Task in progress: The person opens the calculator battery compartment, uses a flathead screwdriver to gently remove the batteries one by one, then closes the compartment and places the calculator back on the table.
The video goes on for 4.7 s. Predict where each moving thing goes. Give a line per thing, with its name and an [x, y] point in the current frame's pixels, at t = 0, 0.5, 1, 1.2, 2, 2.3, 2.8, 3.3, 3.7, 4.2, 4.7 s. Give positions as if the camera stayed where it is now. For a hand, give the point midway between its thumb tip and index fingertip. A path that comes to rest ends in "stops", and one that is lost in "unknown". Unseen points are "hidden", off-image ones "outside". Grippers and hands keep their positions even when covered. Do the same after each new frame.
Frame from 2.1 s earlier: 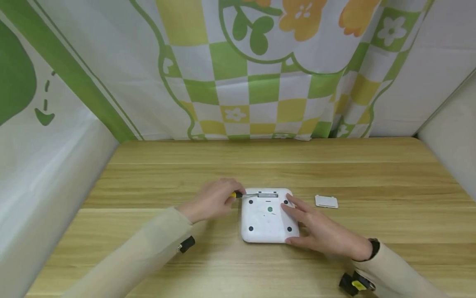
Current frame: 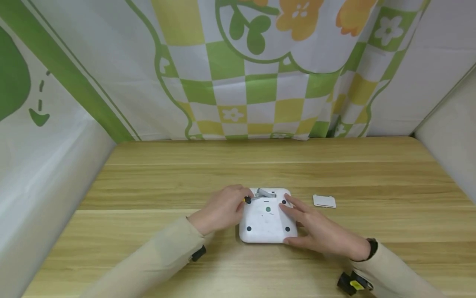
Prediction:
yellow-handled screwdriver: [247, 200] [248, 200] [247, 198] [248, 201] [253, 200] [252, 200] [249, 198] [237, 205] [223, 215] [213, 220] [206, 220]
small gray battery: [265, 193] [267, 190] [266, 195] [265, 196] [264, 191] [197, 155] stops
left hand: [241, 200] [243, 200] [242, 200] [243, 202] [243, 206] [242, 206] [242, 199] [230, 201] [222, 199] [213, 200] [205, 203]

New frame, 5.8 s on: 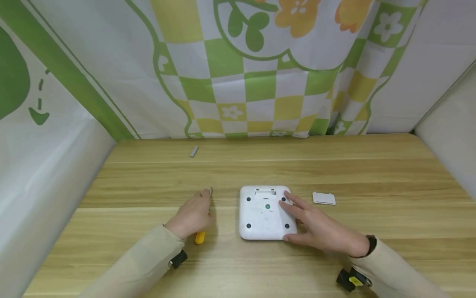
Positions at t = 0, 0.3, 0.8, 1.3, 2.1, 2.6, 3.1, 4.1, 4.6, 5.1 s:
left hand: [204, 202] [204, 202] [215, 198] [232, 203] [249, 211] stops
right hand: [274, 217] [274, 217] [274, 218] [274, 218] [273, 218] [274, 218] [274, 217] [288, 208] [306, 204] [309, 201]

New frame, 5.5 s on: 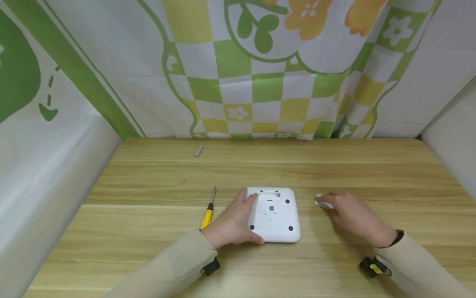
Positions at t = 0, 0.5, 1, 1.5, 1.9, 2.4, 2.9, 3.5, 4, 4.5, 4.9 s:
white battery cover: [324, 201] [319, 199] [312, 197] [300, 195] [290, 194] [277, 196] [271, 196] stops
right hand: [313, 202] [309, 200] [302, 198] [290, 196] [281, 196] [271, 198] [266, 198] stops

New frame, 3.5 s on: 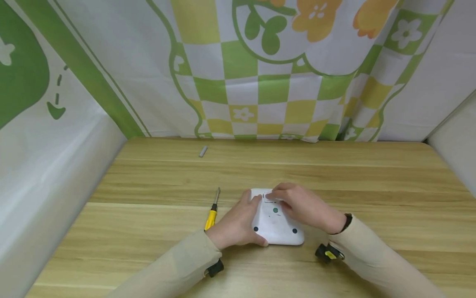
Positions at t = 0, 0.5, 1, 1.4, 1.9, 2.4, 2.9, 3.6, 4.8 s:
left hand: [259, 217] [258, 217] [258, 217] [258, 216] [258, 217] [258, 217] [258, 217] [258, 217] [250, 204]
right hand: [267, 200] [266, 200] [266, 199] [267, 199] [268, 199] [272, 203] [271, 206] [270, 207] [277, 211]

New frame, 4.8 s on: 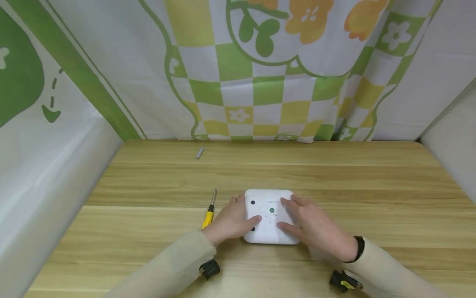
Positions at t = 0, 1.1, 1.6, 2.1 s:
left hand: [246, 205] [243, 203] [254, 205] [263, 206]
right hand: [273, 211] [273, 204] [273, 201] [269, 197]

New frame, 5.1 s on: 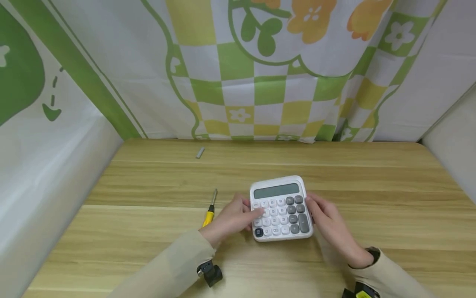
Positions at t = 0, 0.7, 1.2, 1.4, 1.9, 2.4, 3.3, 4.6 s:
white calculator: [280, 209] [277, 210] [275, 212] [275, 211] [272, 212] stops
left hand: [251, 208] [248, 211] [248, 214] [247, 213] [247, 212] [247, 213] [248, 214] [247, 217]
right hand: [295, 194] [293, 199] [292, 202] [292, 202] [288, 205] stops

